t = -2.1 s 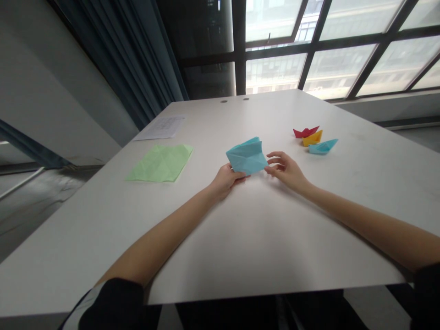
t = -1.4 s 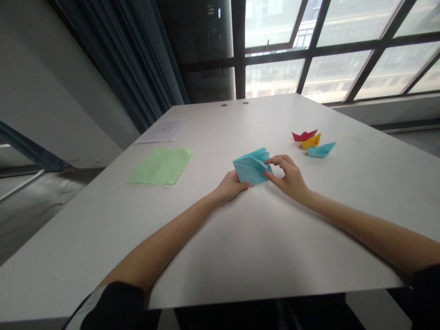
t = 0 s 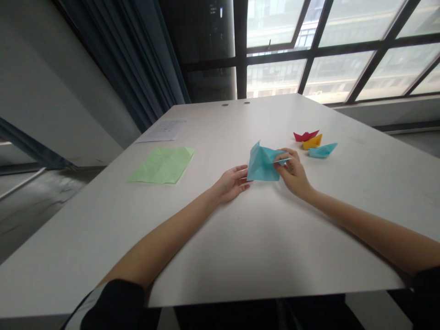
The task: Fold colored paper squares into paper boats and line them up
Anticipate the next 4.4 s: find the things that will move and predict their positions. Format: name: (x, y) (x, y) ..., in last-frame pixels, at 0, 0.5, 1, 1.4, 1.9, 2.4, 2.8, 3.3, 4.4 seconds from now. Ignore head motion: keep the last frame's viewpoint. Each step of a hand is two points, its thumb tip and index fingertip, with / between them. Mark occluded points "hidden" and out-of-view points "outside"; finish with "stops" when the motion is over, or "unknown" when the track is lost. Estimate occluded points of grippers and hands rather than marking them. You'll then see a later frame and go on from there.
light blue origami paper: (263, 164) (250, 163) (263, 178) (271, 167) (260, 168) (257, 167) (256, 173) (255, 173) (261, 184)
left hand: (250, 170)/(249, 168) (234, 163)/(224, 157) (246, 168)/(242, 159) (243, 160)/(253, 168) (238, 164)/(233, 148) (243, 166)/(241, 158) (245, 165)/(243, 158) (243, 162)/(243, 159) (251, 173)/(251, 173)
right hand: (275, 164)/(274, 163) (270, 170)/(273, 172) (269, 165)/(265, 167) (274, 160)/(265, 162) (280, 157)/(285, 144) (275, 163)/(273, 155) (271, 165)/(269, 160) (270, 165)/(269, 162) (268, 169)/(269, 163)

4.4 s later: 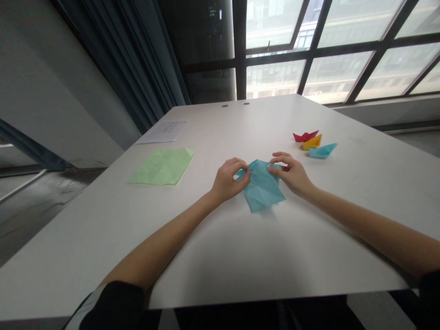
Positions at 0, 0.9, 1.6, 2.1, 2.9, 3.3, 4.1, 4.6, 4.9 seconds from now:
light blue origami paper: (261, 185) (253, 178) (250, 177) (248, 174) (256, 179) (256, 186) (256, 180) (256, 175) (256, 176)
left hand: (251, 174)/(251, 174) (248, 168)/(239, 161) (247, 165)/(240, 166) (244, 162)/(234, 165) (251, 188)/(250, 188) (256, 192)/(256, 178) (247, 183)/(243, 171) (245, 181)/(243, 172) (244, 181)/(244, 168)
right hand: (268, 170)/(269, 164) (268, 171)/(262, 174) (261, 181)/(258, 170) (260, 184)/(265, 185) (267, 176)/(264, 176) (264, 185)/(258, 182) (268, 182)/(262, 171) (269, 179)/(267, 169) (271, 179)/(269, 173)

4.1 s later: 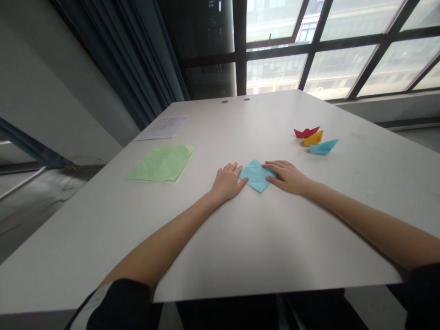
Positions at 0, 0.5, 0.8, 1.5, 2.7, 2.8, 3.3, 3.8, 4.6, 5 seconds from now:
left hand: (247, 178)/(243, 167) (244, 176)/(243, 167) (243, 176)/(244, 164) (241, 179)/(249, 180) (247, 177)/(242, 176) (246, 176)/(241, 172) (242, 175)/(242, 171) (242, 181)/(251, 182) (247, 182)/(256, 175) (248, 178)/(239, 177)
right hand: (268, 177)/(262, 166) (269, 174)/(267, 165) (271, 174)/(270, 169) (277, 173)/(267, 174) (267, 178)/(262, 176) (268, 179)/(261, 179) (268, 179)/(260, 180) (268, 179)/(260, 180) (273, 182)/(260, 189) (272, 183)/(260, 189)

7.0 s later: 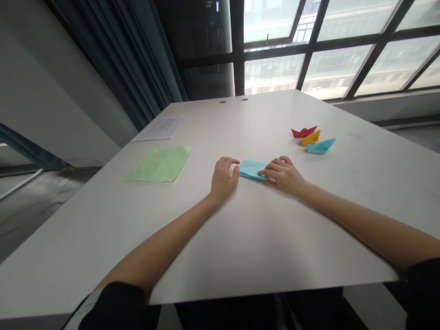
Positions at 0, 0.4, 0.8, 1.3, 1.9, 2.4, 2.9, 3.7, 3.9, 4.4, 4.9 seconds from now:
left hand: (237, 168)/(240, 165) (242, 176)/(241, 176) (238, 173)/(237, 169) (238, 174)/(237, 172) (238, 175)/(240, 175) (249, 180)/(244, 177) (237, 174)/(229, 172) (233, 173)/(237, 171) (233, 174)/(237, 174) (236, 177)/(244, 177) (239, 179)/(246, 181)
right hand: (264, 179)/(259, 177) (262, 182)/(257, 183) (268, 172)/(266, 163) (269, 173)/(267, 170) (263, 179)/(258, 176) (260, 181)/(255, 177) (260, 183)/(254, 178) (260, 187)/(251, 184) stops

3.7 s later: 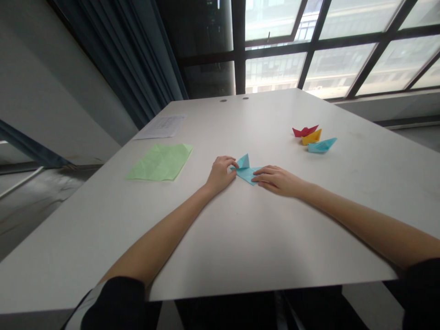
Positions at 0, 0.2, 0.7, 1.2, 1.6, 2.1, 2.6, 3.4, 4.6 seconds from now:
light blue origami paper: (246, 171) (246, 171) (249, 174) (250, 174) (251, 175) (250, 175) (250, 175) (258, 166) (255, 174)
left hand: (234, 171)/(238, 169) (234, 172)/(238, 172) (237, 175)/(245, 175) (239, 177)/(247, 179) (241, 177)/(250, 172) (245, 177)/(241, 177) (249, 178)/(237, 172) (253, 174)/(254, 173) (250, 172)/(251, 170)
right hand: (261, 185)/(252, 183) (261, 185)/(252, 183) (262, 184)/(252, 182) (262, 183)/(251, 181) (262, 186)/(252, 186) (261, 181)/(255, 179) (261, 176)/(255, 169) (262, 167)/(262, 166) (260, 178)/(253, 167)

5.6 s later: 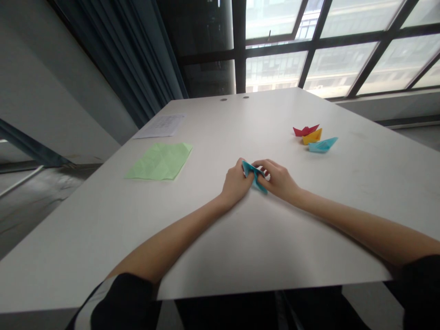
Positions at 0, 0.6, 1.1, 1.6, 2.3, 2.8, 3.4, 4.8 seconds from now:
left hand: (250, 173)/(249, 171) (243, 173)/(252, 170) (251, 178)/(252, 171) (258, 187)/(249, 165) (250, 183)/(249, 178) (248, 176)/(253, 172) (247, 179)/(256, 179) (242, 172)/(245, 172)
right hand: (262, 176)/(252, 169) (264, 174)/(255, 171) (261, 178)/(254, 176) (262, 187)/(256, 174) (264, 184)/(258, 178) (264, 175)/(261, 175) (262, 176)/(258, 176) (269, 183)/(259, 179)

